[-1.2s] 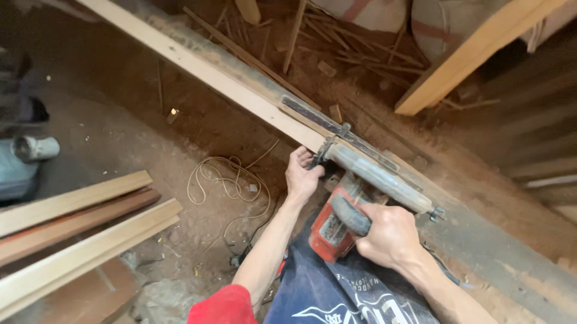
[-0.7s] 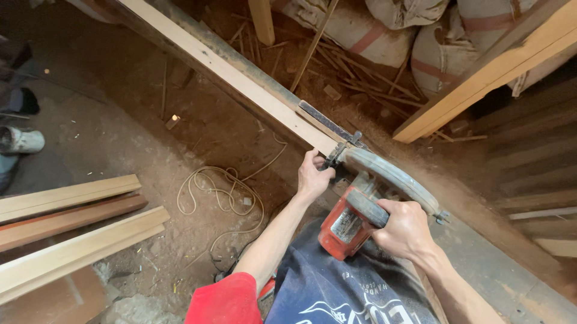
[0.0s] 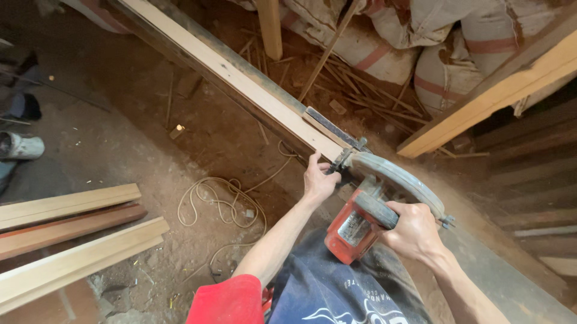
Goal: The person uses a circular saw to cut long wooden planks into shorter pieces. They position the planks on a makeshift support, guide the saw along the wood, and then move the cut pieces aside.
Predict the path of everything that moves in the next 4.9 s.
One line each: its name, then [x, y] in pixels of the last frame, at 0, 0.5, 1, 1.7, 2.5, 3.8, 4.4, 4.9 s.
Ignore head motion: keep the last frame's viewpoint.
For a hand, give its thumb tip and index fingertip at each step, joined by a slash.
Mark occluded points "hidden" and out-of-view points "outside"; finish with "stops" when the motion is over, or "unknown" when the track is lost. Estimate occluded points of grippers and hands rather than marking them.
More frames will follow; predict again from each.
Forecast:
red and grey circular saw: [377, 202] [376, 198] [377, 199] [376, 195] [383, 203] [368, 196] [377, 196] [370, 188]
left hand: [337, 177]/[316, 151] [337, 173]/[319, 154] [335, 173]/[317, 150] [336, 171]/[320, 153] [341, 172]/[330, 156] [330, 168]/[319, 145] [336, 165]/[315, 141] [329, 159]/[317, 143]
right hand: [374, 225]/[377, 214] [373, 222]/[376, 209] [373, 225]/[376, 210] [372, 221]/[379, 210] [385, 228]/[389, 214] [392, 230]/[380, 206] [381, 222]/[383, 210] [375, 216]/[379, 203]

